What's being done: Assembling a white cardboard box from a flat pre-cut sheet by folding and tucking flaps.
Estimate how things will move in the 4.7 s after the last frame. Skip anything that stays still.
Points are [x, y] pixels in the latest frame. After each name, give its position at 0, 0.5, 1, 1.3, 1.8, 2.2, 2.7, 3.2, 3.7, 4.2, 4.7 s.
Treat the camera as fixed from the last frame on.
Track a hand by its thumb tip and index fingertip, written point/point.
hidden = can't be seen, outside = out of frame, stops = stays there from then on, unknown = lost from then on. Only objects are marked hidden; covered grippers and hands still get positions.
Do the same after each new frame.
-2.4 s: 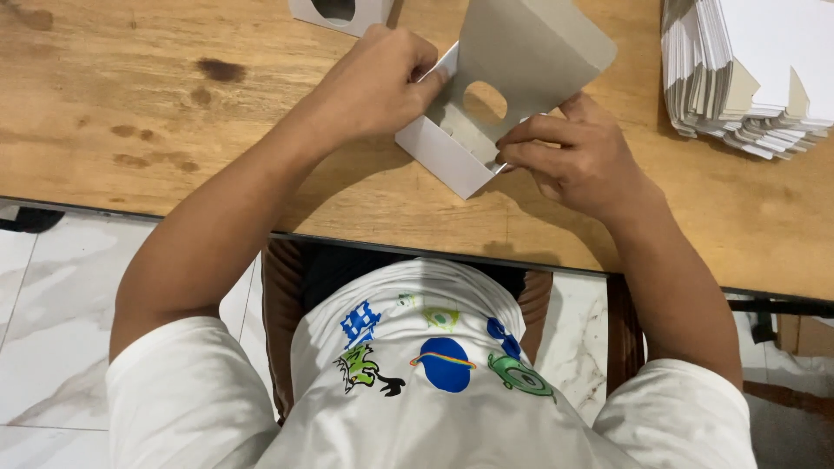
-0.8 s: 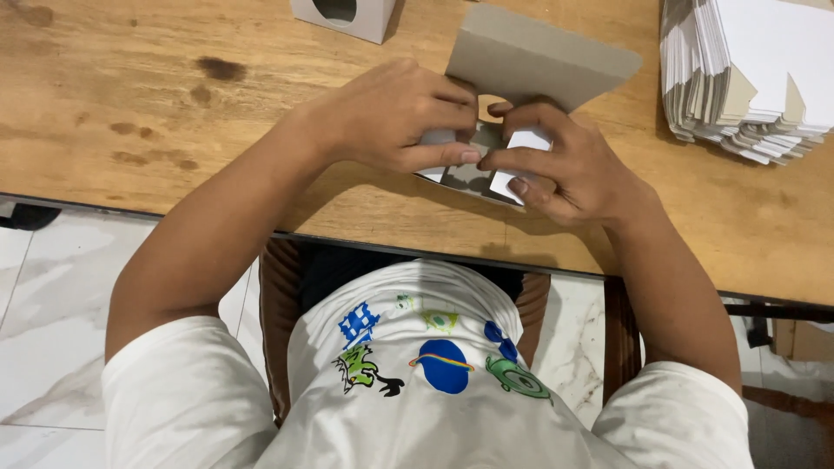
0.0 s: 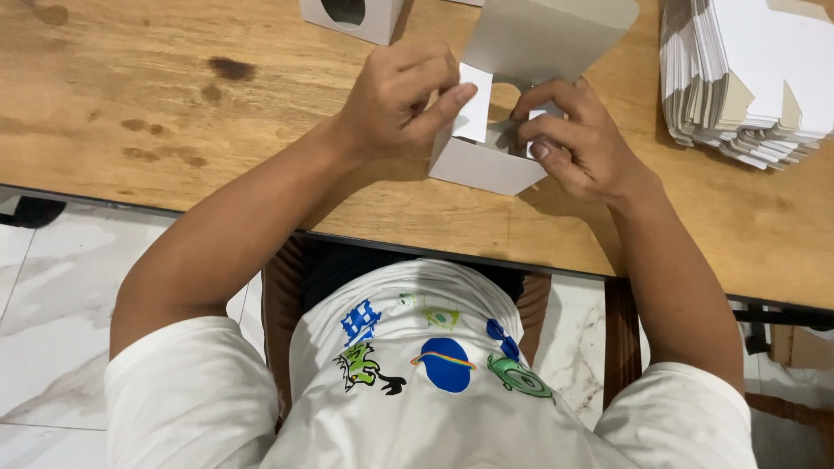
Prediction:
white cardboard box with oval window: [498, 133] [504, 130] [502, 132] [501, 134] [501, 119] [502, 113] [504, 107] [504, 108] [510, 102] [509, 120] [509, 115]
left hand: [471, 85]/[444, 100] [473, 81]/[487, 55] [451, 74]/[468, 92] [488, 159]/[479, 111] [502, 144]/[502, 115] [486, 147]/[503, 123] [489, 149]/[506, 125] [483, 145]/[506, 123] [496, 165]/[506, 72] [490, 164]/[506, 78] [478, 155]/[502, 94]
right hand: [537, 141]/[521, 141] [578, 116]/[638, 97] [568, 158]/[541, 148] [530, 179]/[537, 140] [516, 144]/[514, 123] [528, 132]/[515, 122] [495, 129]/[526, 127] [569, 120]/[560, 119] [527, 132]/[532, 104] [532, 138]/[513, 131] [538, 139]/[553, 129]

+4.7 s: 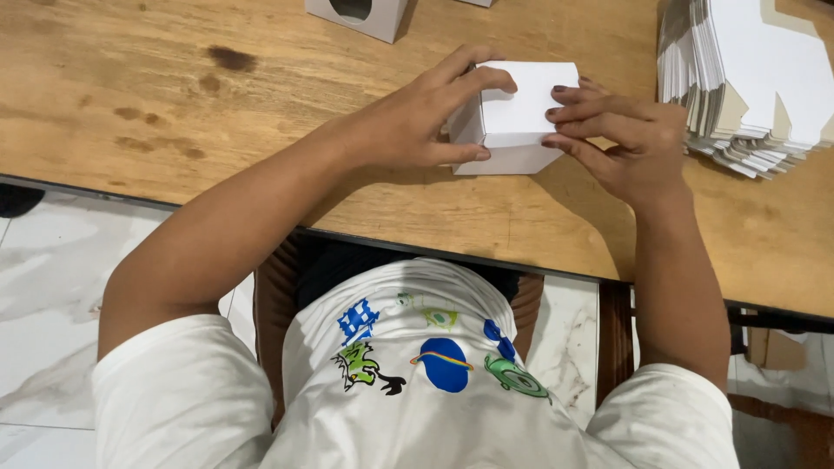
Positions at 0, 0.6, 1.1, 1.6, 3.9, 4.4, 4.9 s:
white cardboard box with oval window: [516, 116] [516, 119] [519, 122] [529, 127] [455, 7] outside outside
white cardboard box with oval window: [356, 13] [356, 13] [356, 13] [356, 13] outside outside outside
left hand: [484, 156]/[510, 95] [485, 159]/[525, 98] [495, 155]/[517, 148] [502, 191]/[512, 165] outside unknown
right hand: [544, 141]/[559, 131] [538, 144]/[538, 137] [531, 155]/[534, 141] [547, 136]/[553, 75] [495, 26]/outside outside [568, 48]/[572, 24]

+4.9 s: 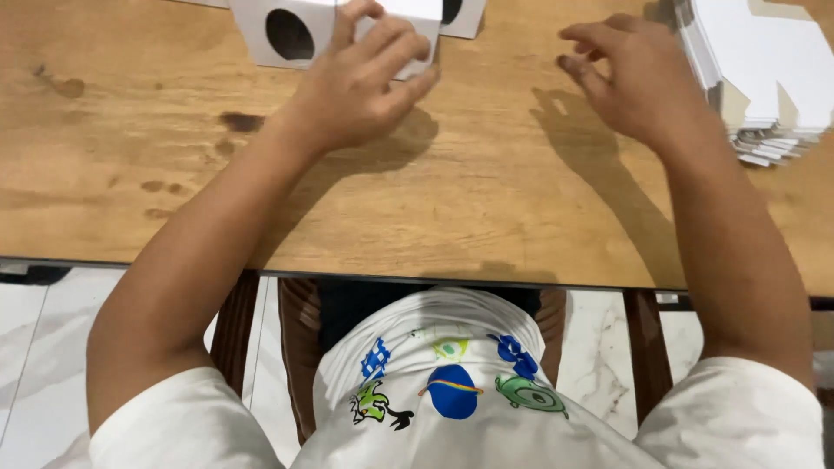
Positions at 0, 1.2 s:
white cardboard box with oval window: [388, 33] [405, 14]
flat pre-cut white cardboard sheet: [766, 60] outside
left hand: [421, 58]/[422, 71] [693, 111]/[717, 32]
right hand: [563, 61]/[564, 38] outside

